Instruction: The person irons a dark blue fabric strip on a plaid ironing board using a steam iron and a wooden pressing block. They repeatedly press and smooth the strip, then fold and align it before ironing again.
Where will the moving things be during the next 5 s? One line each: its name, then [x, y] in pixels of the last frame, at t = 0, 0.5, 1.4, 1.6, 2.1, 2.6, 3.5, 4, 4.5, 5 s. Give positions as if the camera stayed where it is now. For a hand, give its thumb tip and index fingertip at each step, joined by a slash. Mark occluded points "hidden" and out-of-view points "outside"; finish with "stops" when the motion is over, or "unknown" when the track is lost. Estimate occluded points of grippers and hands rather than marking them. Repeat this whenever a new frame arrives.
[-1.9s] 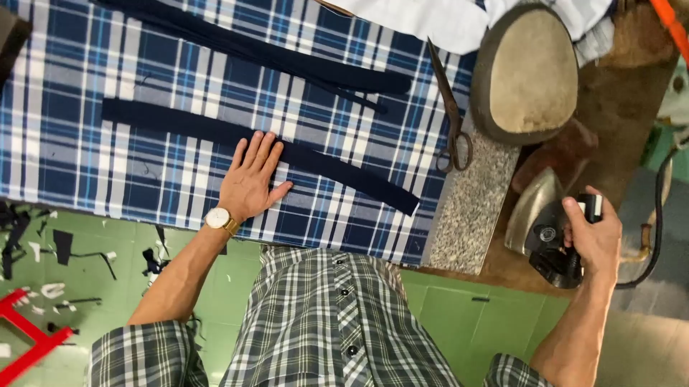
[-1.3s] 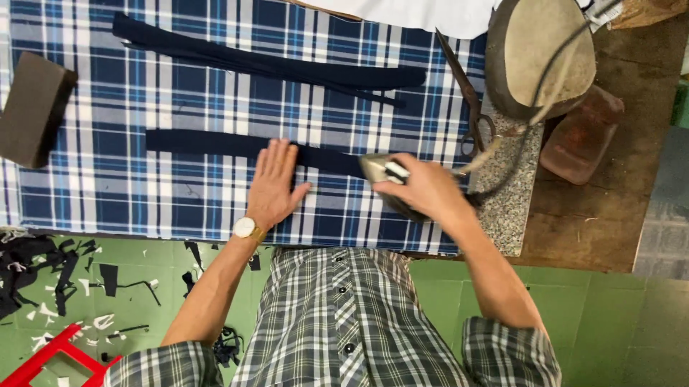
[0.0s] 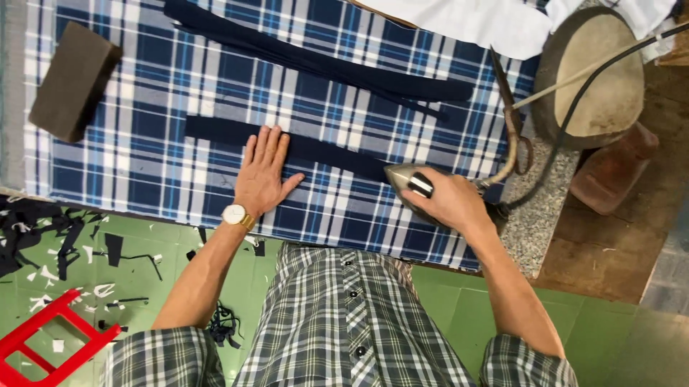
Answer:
steam iron: [436, 197] [356, 165] [420, 186] [473, 212] [438, 198] [318, 147] [352, 162] [421, 190] [397, 180] [362, 165]
dark wooden pressing block: [74, 82] [74, 82] [74, 82] [74, 82] [74, 82] [74, 82] [87, 75] [295, 149] [219, 134] [214, 131]
left hand: [307, 176]/[287, 136] [270, 165]/[243, 127] [262, 162]/[241, 125] [261, 162]/[240, 126] [263, 161]/[242, 126] [258, 165]/[239, 129] [104, 105]/[67, 81] [290, 168]/[303, 142] [218, 159]/[225, 125] [212, 153]/[224, 109]
right hand: [401, 194]/[413, 176] [304, 167]/[315, 145] [373, 182]/[383, 170] [441, 203]/[453, 194] [401, 198]/[411, 177] [262, 159]/[274, 138] [299, 178]/[317, 154] [373, 194]/[390, 178] [337, 193]/[350, 166] [301, 178]/[326, 162]

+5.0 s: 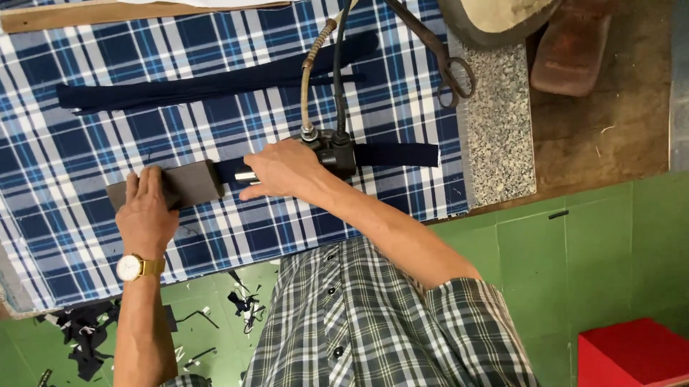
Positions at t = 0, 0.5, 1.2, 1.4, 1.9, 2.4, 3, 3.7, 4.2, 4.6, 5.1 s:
steam iron: [299, 162] [371, 161] [404, 164] [385, 165] [387, 169] [451, 173] [479, 197] [373, 182] [244, 180] [172, 186] [210, 184]
dark wooden pressing block: [166, 189] [165, 189] [226, 181] [260, 173] [264, 174] [278, 173] [359, 176] [251, 195] [98, 217] [93, 211] [85, 212]
left hand: [166, 210]/[156, 168] [171, 212]/[157, 168] [220, 196]/[225, 161] [253, 187]/[257, 151] [262, 192]/[262, 150] [276, 194]/[279, 149] [351, 191]/[365, 155] [256, 216]/[227, 180] [129, 218]/[69, 227] [123, 215]/[61, 226] [111, 214]/[63, 224]
right hand: [243, 201]/[265, 175] [317, 178]/[332, 169] [356, 181]/[372, 169] [338, 183]/[354, 169] [337, 190]/[346, 164] [406, 187]/[409, 170] [441, 196]/[456, 184] [335, 192]/[351, 172] [194, 223]/[208, 195] [120, 231]/[136, 202] [161, 230]/[187, 204]

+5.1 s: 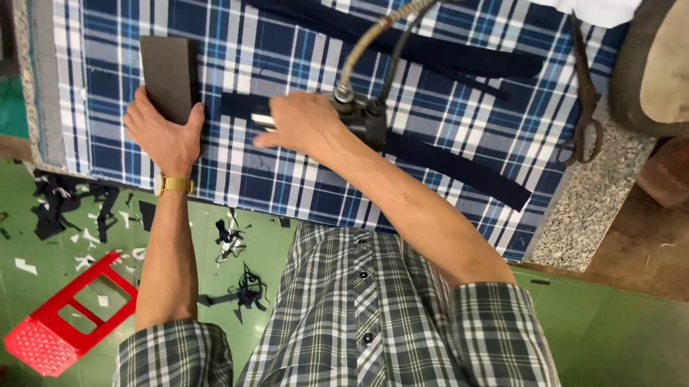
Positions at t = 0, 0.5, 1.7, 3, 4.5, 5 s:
steam iron: [321, 121] [438, 166] [465, 177] [517, 196] [515, 202] [547, 231]
dark wooden pressing block: [170, 86] [292, 124] [254, 110] [345, 140] [264, 123] [409, 159]
left hand: [200, 102]/[147, 89] [284, 149]/[296, 99] [256, 136]/[260, 86] [334, 167]/[358, 121] [256, 153]/[264, 100] [393, 184]/[430, 143]
right hand: [254, 146]/[287, 130] [374, 173]/[402, 154] [411, 177]/[421, 168] [470, 196]/[478, 176] [474, 187]/[481, 182] [518, 205]/[525, 203]

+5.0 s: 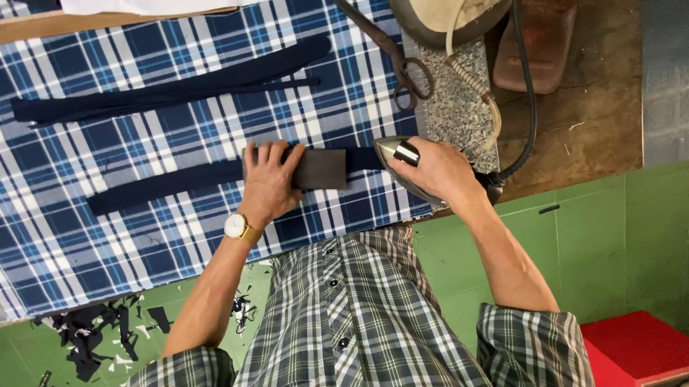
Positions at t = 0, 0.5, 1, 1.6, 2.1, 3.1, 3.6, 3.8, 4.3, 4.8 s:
steam iron: [433, 172] [412, 178] [405, 177] [325, 175] [161, 193] [242, 176] [299, 170] [302, 168] [389, 159] [409, 161]
dark wooden pressing block: [295, 169] [321, 174] [320, 171] [121, 201] [60, 223] [135, 204] [142, 199] [137, 200] [186, 191] [283, 170]
left hand: [297, 197]/[302, 147] [316, 197]/[324, 151] [321, 191]/[324, 148] [141, 223]/[91, 200] [96, 232]/[33, 233] [151, 226]/[117, 185] [153, 223]/[130, 180] [150, 222]/[129, 180] [197, 213]/[178, 171] [289, 194]/[282, 148]
right hand: [391, 163]/[406, 156] [375, 169]/[394, 161] [373, 169]/[397, 155] [287, 191]/[305, 169] [114, 234]/[129, 213] [194, 203]/[216, 191] [238, 199]/[261, 173] [244, 190]/[266, 177] [341, 174]/[358, 169] [367, 173]/[387, 167]

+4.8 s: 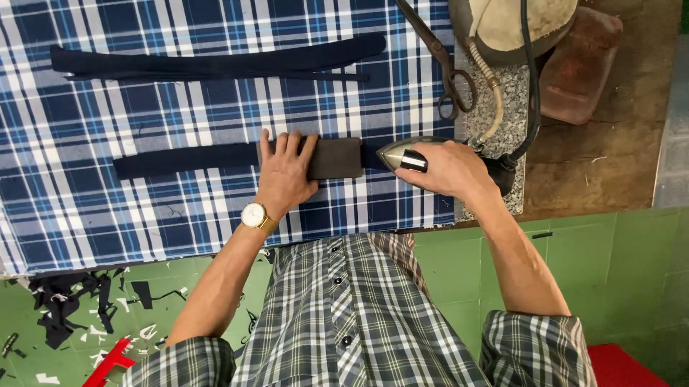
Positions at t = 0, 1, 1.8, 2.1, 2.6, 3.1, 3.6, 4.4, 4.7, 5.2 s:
steam iron: [441, 167] [327, 161] [472, 183] [467, 180] [335, 160] [321, 158] [450, 172] [315, 155] [300, 153] [380, 165]
dark wooden pressing block: [310, 159] [194, 167] [344, 165] [312, 164] [186, 171] stops
left hand: [311, 183]/[314, 137] [200, 196]/[185, 146] [340, 191]/[355, 145] [310, 192]/[319, 145] [192, 197]/[180, 150] stops
right hand: [398, 172]/[417, 170] [273, 181]/[290, 172] [434, 182]/[446, 177] [425, 182]/[438, 175] [270, 183]/[288, 169] [267, 178]/[284, 170] [408, 178]/[422, 173] [256, 179]/[275, 164] [244, 178]/[264, 162] [328, 178]/[343, 169]

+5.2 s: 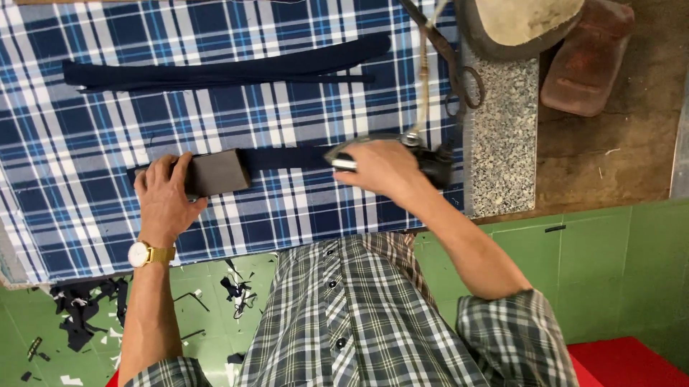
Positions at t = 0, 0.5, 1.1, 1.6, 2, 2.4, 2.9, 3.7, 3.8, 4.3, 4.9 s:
steam iron: [388, 162] [478, 182] [483, 200] [396, 181] [265, 165] [173, 166] [194, 164] [351, 161] [356, 159] [397, 164] [422, 169]
dark wooden pressing block: [196, 175] [325, 161] [380, 163] [209, 173] [110, 196] [109, 196] [107, 196] [195, 172] [196, 171] [183, 173] [192, 174]
left hand: [205, 199]/[189, 155] [320, 190]/[329, 139] [374, 188]/[386, 141] [224, 197]/[185, 167] [139, 209]/[83, 204] [136, 206]/[81, 206] [136, 205]/[80, 204] [205, 197]/[194, 151] [207, 196]/[194, 149] [192, 197]/[179, 152] [201, 195]/[187, 150]
right hand: [337, 177]/[351, 168] [439, 177]/[452, 175] [447, 188]/[474, 197] [355, 186]/[375, 176] [211, 198]/[228, 176] [125, 202]/[143, 182] [146, 191]/[166, 183] [298, 181]/[321, 169] [298, 181]/[321, 165] [351, 173]/[350, 156] [378, 178]/[396, 162]

